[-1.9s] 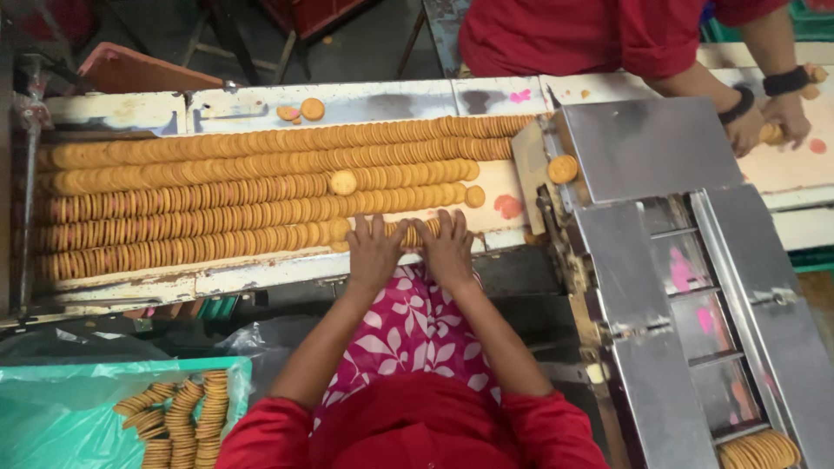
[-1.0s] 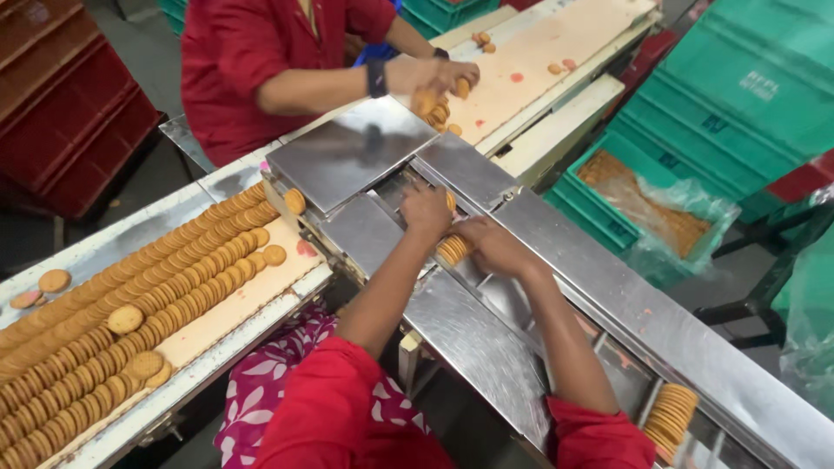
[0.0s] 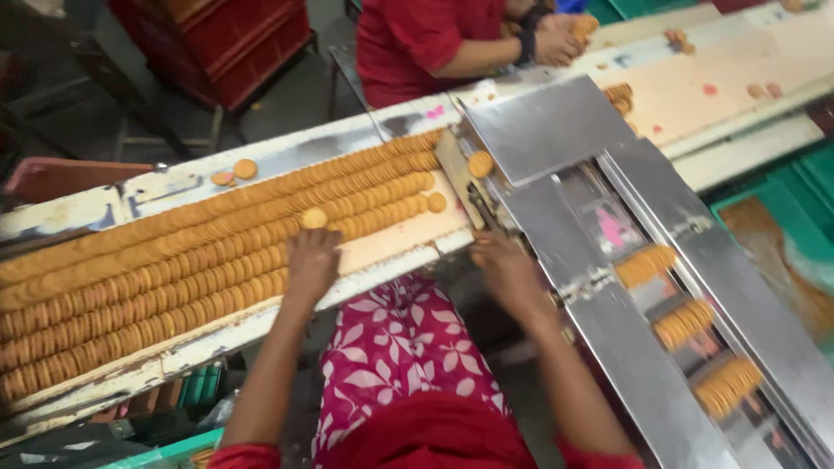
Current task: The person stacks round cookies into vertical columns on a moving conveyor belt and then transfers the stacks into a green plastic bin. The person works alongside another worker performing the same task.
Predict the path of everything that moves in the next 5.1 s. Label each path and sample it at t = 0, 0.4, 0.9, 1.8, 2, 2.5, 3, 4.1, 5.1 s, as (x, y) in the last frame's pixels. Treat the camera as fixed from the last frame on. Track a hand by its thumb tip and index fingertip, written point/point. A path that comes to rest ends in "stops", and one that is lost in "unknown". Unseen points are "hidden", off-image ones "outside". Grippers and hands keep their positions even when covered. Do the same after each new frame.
stack of round cookies: hidden hidden (361, 212) (379, 219) (403, 188) (597, 197) (640, 215) hidden hidden
stack of round cookies: hidden hidden (398, 206) (422, 212) (443, 179) (619, 251) (674, 266) hidden hidden
short stack of round cookies: hidden hidden hidden hidden hidden hidden hidden (397, 182) (422, 204)
left hand: (339, 255)/(338, 239) (414, 213)/(415, 190) (368, 233)/(360, 204) (398, 230)/(392, 203) (427, 202)/(410, 173) (602, 218)/(594, 187) (559, 239)/(555, 204) (371, 206)/(367, 183) (393, 197)/(399, 182)
right hand: (496, 256)/(489, 252) (438, 198)/(444, 189) (418, 221)/(411, 196) (413, 231)/(411, 201) (444, 199)/(455, 161) (606, 264)/(608, 234) (701, 224)/(697, 194) (417, 187)/(415, 170) (418, 219)/(423, 189)

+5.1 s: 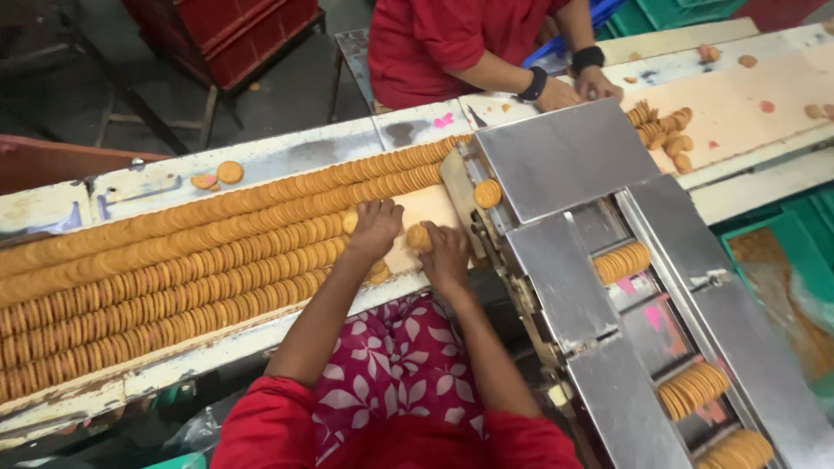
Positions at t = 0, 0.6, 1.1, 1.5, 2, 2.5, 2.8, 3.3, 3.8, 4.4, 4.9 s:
short stack of round cookies: (421, 237) (679, 328) hidden hidden hidden hidden hidden hidden hidden hidden hidden
small handful of round cookies: hidden hidden (425, 302) (352, 341) (352, 351) (350, 365) (360, 380) (411, 317) (414, 244) hidden hidden
long row of round cookies: hidden hidden hidden hidden hidden hidden hidden hidden (332, 268) (322, 281) (261, 308)
left hand: (390, 225)/(398, 210) (446, 237)/(430, 212) (421, 298)/(426, 281) (341, 316)/(357, 306) (335, 338)/(360, 340) (341, 341)/(359, 344) (353, 348)/(376, 348) (381, 330)/(379, 313) (404, 258)/(401, 235) (385, 287)/(380, 264) (193, 337)/(191, 320)
right hand: (416, 252)/(424, 221) (688, 351)/(680, 314) (675, 319)/(672, 291) (360, 354)/(347, 334) (340, 358)/(344, 339) (376, 369)/(355, 341) (372, 388)/(356, 359) (413, 317)/(405, 304) (421, 239)/(426, 227) (398, 274)/(398, 255) (324, 314)/(316, 281)

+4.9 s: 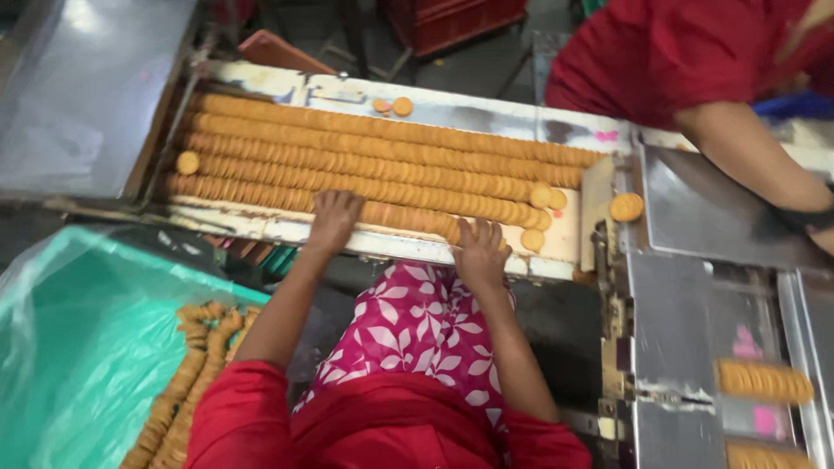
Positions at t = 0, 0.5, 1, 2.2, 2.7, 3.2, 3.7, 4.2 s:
long row of round cookies: (407, 219) (417, 213) (443, 233) (177, 378) (196, 362) (186, 317) stops
stack of round cookies: hidden hidden hidden hidden hidden (409, 186) (435, 197) (418, 207)
stack of round cookies: hidden hidden hidden hidden hidden (474, 197) (500, 207) (459, 221)
left hand: (355, 212)/(361, 198) (381, 215)/(390, 193) (420, 239)/(426, 212) (163, 391)/(138, 388) (194, 384)/(171, 379) (232, 311)/(216, 298) (413, 226)/(418, 197) (417, 223)/(421, 192)
right hand: (456, 249)/(465, 218) (450, 243)/(459, 211) (466, 252)/(478, 221) (181, 345)/(157, 339) (204, 351)/(193, 332) (441, 250)/(455, 226) (511, 232)/(534, 204) (461, 236)/(473, 204)

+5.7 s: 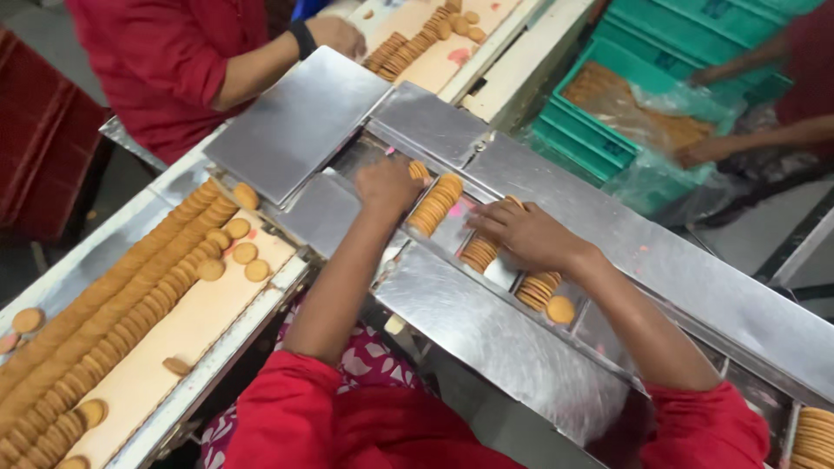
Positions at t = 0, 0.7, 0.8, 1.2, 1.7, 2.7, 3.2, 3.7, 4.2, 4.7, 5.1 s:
stack of round cookies: (407, 175) (421, 257) (421, 257) (421, 257) hidden hidden hidden hidden hidden hidden hidden
stack of round cookies: (490, 237) (566, 299) (566, 299) hidden hidden hidden hidden hidden hidden hidden hidden
small handful of round cookies: hidden (368, 267) (300, 285) (213, 296) (218, 232) hidden hidden hidden hidden hidden hidden
stack of round cookies: hidden hidden hidden (139, 303) (168, 275) (149, 315) (285, 220) (449, 182) (481, 224) stops
stack of round cookies: hidden hidden hidden (172, 267) (194, 236) (157, 281) (333, 224) (544, 252) (758, 424) stops
small handful of round cookies: hidden hidden hidden hidden hidden hidden hidden hidden (526, 287) (363, 319) (305, 338)
left hand: (426, 187)/(402, 166) (357, 272)/(353, 233) (296, 278)/(287, 251) (190, 299)/(182, 282) (222, 248)/(201, 233) (186, 303)/(159, 283) (306, 231)/(285, 198) (467, 195)/(442, 167) (486, 266)/(505, 256) (358, 303)/(368, 295) (293, 320)/(304, 313)
right hand: (499, 252)/(466, 227) (401, 264)/(379, 241) (316, 280)/(293, 264) (214, 300)/(205, 282) (231, 232)/(224, 219) (203, 291)/(180, 267) (411, 244)/(400, 199) (558, 270)/(535, 238) (578, 286)/(575, 264) (658, 276)/(668, 266) (753, 313)/(781, 323)

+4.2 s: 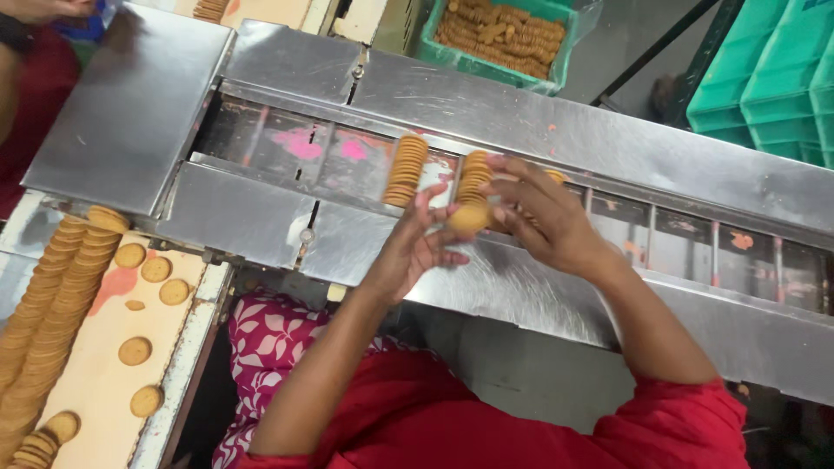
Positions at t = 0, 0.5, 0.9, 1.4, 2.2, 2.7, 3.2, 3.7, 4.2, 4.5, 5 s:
small handful of round cookies: (469, 219) (320, 310) (266, 352) (227, 378) (225, 411) (176, 366) (144, 336) (143, 356) (143, 379) (151, 388) (136, 379)
left hand: (424, 212)/(440, 195) (308, 297)/(316, 285) (245, 340)/(255, 327) (208, 368)/(217, 359) (215, 406)/(217, 393) (160, 386)/(149, 379) (155, 334)/(125, 335) (167, 362)/(129, 349) (185, 381)/(116, 379) (189, 388)/(123, 384) outside
right hand: (517, 201)/(508, 180) (583, 166)/(589, 154) (666, 172)/(689, 173) (774, 200)/(794, 201) (229, 419)/(212, 408) (175, 296)/(175, 287) (172, 294)/(169, 275) (132, 354)/(116, 340) (142, 379)/(116, 361) (150, 398)/(114, 383) (150, 385)/(121, 379)

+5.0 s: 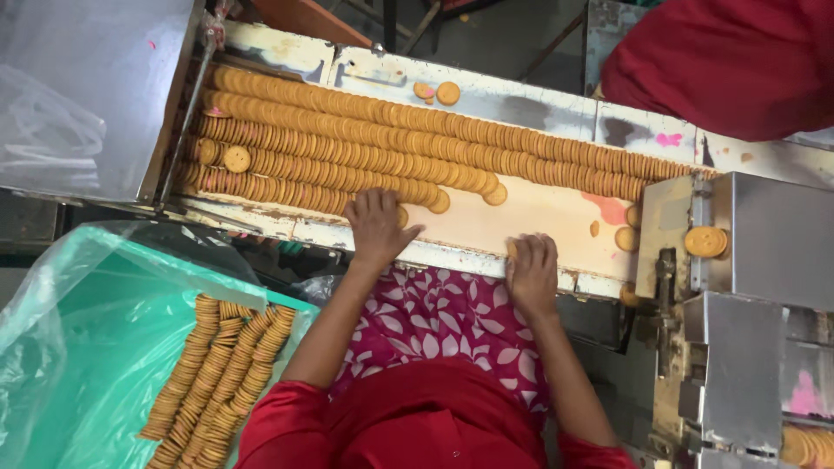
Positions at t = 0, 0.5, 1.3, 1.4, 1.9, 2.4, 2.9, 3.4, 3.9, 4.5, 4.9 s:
stack of round cookies: (319, 199) (325, 205) (412, 224) (421, 225) (695, 326) outside outside stops
stack of round cookies: (375, 210) (385, 216) (464, 231) (479, 235) outside outside outside stops
left hand: (418, 230)/(398, 201) (333, 222)/(337, 192) (439, 243)/(439, 213) (435, 241)/(435, 209) (659, 329)/(675, 288) outside outside outside outside outside outside
right hand: (507, 259)/(514, 238) (409, 241)/(412, 206) (444, 248)/(456, 215) (454, 247)/(468, 214) outside outside outside outside outside outside outside

